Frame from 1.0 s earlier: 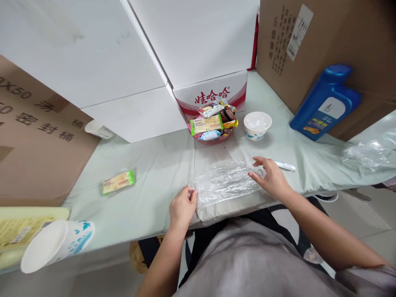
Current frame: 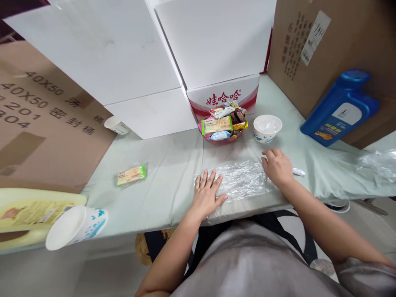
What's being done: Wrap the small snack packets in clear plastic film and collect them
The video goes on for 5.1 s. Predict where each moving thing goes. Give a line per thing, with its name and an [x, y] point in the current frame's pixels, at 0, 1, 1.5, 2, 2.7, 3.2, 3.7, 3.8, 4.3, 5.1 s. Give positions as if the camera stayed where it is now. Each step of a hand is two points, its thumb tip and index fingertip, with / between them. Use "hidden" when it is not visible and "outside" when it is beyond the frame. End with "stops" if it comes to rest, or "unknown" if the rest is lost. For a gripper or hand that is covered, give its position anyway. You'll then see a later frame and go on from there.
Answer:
clear plastic film sheet: [236, 179] [236, 189] [232, 181] [232, 178] [243, 195] [234, 194] [230, 191] [231, 188] [226, 182] [223, 186]
left hand: [225, 194]/[222, 176] [206, 206]/[210, 206] [202, 182]/[201, 178] [224, 190]/[225, 182] [228, 188]/[228, 178] [228, 214]/[238, 209] [227, 209]/[234, 204] [226, 207]/[231, 201] [216, 202]/[220, 195] [214, 189]/[217, 175]
right hand: [258, 159]/[257, 156] [278, 194]/[271, 194] [259, 172]/[260, 173] [244, 188]/[242, 172] [276, 212]/[265, 212] [237, 191]/[231, 194] [217, 178]/[218, 173] [222, 173]/[222, 170] [227, 209]/[222, 191] [222, 179]/[220, 177]

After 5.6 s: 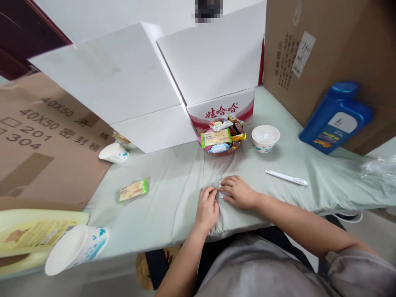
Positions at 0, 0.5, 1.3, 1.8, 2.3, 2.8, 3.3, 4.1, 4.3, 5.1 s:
clear plastic film sheet: [222, 191] [258, 131] hidden hidden hidden hidden hidden hidden hidden hidden
red bowl of snack packets: [222, 138] [222, 138] [222, 138] [223, 139] [246, 132] [247, 133] [247, 133] [276, 122] [276, 118] [271, 103]
white paper bowl with blue pattern: [265, 139] [265, 139] [261, 135] [260, 133] [277, 116] [267, 99] [267, 99] [267, 99] hidden hidden
right hand: [224, 194]/[219, 188] [257, 139]/[252, 133] [255, 144]/[249, 139] [240, 148]/[242, 143] [278, 125]/[277, 119] [282, 120]/[279, 116] [237, 150]/[232, 145] [286, 137]/[283, 136] [285, 131]/[282, 129] [268, 116]/[275, 111]

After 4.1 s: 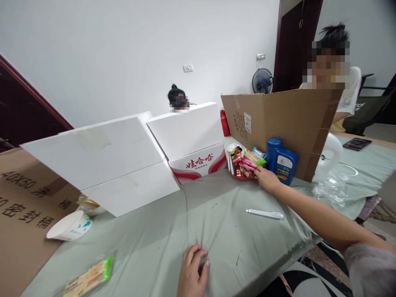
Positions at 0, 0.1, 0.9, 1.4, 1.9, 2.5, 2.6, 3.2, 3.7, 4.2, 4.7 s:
red bowl of snack packets: [246, 164] [245, 161] [239, 149] [237, 144] stops
white paper bowl with blue pattern: [70, 227] [70, 227] [70, 227] [70, 227] [70, 227] [64, 228] [68, 227] [67, 233] [16, 286] [44, 282] [58, 232]
white square bowl: hidden hidden hidden hidden [66, 221] [80, 212] [82, 212] [90, 207] [87, 239] [110, 248] [114, 245]
bunch of film-wrapped snack packets: [89, 204] [89, 204] [89, 204] [89, 204] [89, 204] [89, 204] [89, 204] [86, 202] [78, 230] [104, 238] [108, 238]
right hand: [256, 176]/[254, 175] [254, 170]/[252, 169] [240, 159]/[244, 154] [214, 180]/[213, 174] [169, 244]/[167, 247] [169, 247]/[167, 251] [169, 247]/[166, 251] [170, 248]/[167, 251] [169, 246]/[166, 250] [168, 246]/[166, 250] [204, 288]/[197, 267]

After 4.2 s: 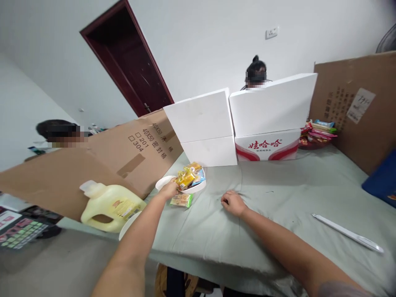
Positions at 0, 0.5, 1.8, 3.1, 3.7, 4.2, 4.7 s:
white paper bowl with blue pattern: [166, 184] [174, 161] [273, 170] stops
white square bowl: [192, 183] [197, 182] [197, 183] [190, 178] [196, 174] [227, 170] [247, 175]
bunch of film-wrapped snack packets: [190, 176] [196, 177] [196, 179] [180, 187] [189, 194] [193, 192] [194, 193]
dark brown snack packet: hidden hidden hidden [163, 189] [172, 196] stops
left hand: [176, 192]/[179, 190] [184, 171]/[188, 168] [201, 182]/[189, 172] [177, 191]/[174, 186] [181, 192]/[180, 191] [188, 192]/[190, 190] [195, 190]/[196, 187]
right hand: [224, 202]/[222, 203] [250, 247]/[245, 229] [260, 229]/[256, 221] [197, 178]/[199, 175] [206, 185]/[205, 184] [234, 170]/[239, 171] [260, 175]/[264, 177]

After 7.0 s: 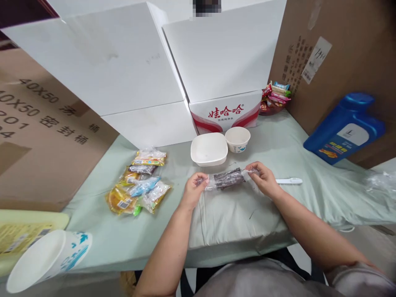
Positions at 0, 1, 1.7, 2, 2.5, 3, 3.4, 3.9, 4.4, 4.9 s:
dark brown snack packet: [228, 178] [227, 183] [230, 181] [215, 179] [210, 154] stops
clear plastic film sheet: [227, 180] [223, 183] [221, 195] [219, 195] [218, 196] [217, 196] [223, 200] [222, 193] [219, 190] [216, 190]
left hand: [209, 180]/[206, 179] [219, 202]/[224, 202] [225, 191]/[230, 176] [215, 185]/[217, 169] [229, 173]/[231, 166] [200, 190]/[200, 182] [202, 254]/[205, 233] [189, 213]/[190, 211] [191, 191]/[190, 189] [181, 187]/[179, 183]
right hand: [250, 172]/[249, 171] [246, 194]/[244, 195] [238, 199]/[235, 172] [237, 199]/[235, 174] [237, 203]/[235, 174] [236, 207]/[235, 177] [270, 239]/[260, 219] [267, 197]/[263, 197] [246, 175]/[244, 175] [244, 173]/[246, 174]

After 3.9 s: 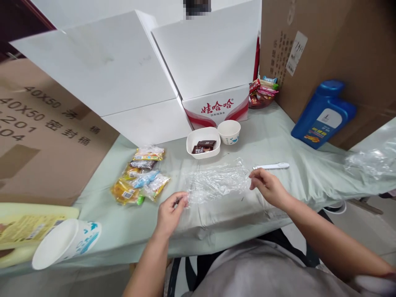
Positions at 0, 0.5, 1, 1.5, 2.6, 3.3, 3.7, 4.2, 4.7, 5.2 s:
clear plastic film sheet: [217, 181] [214, 180] [211, 180] [222, 176] [222, 198] [222, 193] [222, 192] [234, 202] [236, 193] [234, 190]
left hand: [185, 197]/[187, 196] [188, 182]/[187, 179] [178, 177]/[176, 174] [215, 190]/[213, 174] [192, 222]/[195, 223] [189, 189]/[187, 187] [208, 197]/[208, 190] [217, 202]/[218, 203] [233, 220]/[238, 211] [233, 218]/[235, 206]
right hand: [254, 178]/[251, 179] [238, 163]/[237, 164] [236, 162]/[238, 163] [238, 160]/[237, 155] [258, 202]/[255, 205] [250, 182]/[252, 184] [235, 219]/[229, 191] [268, 209]/[260, 211] [246, 207]/[242, 212] [228, 175]/[226, 171]

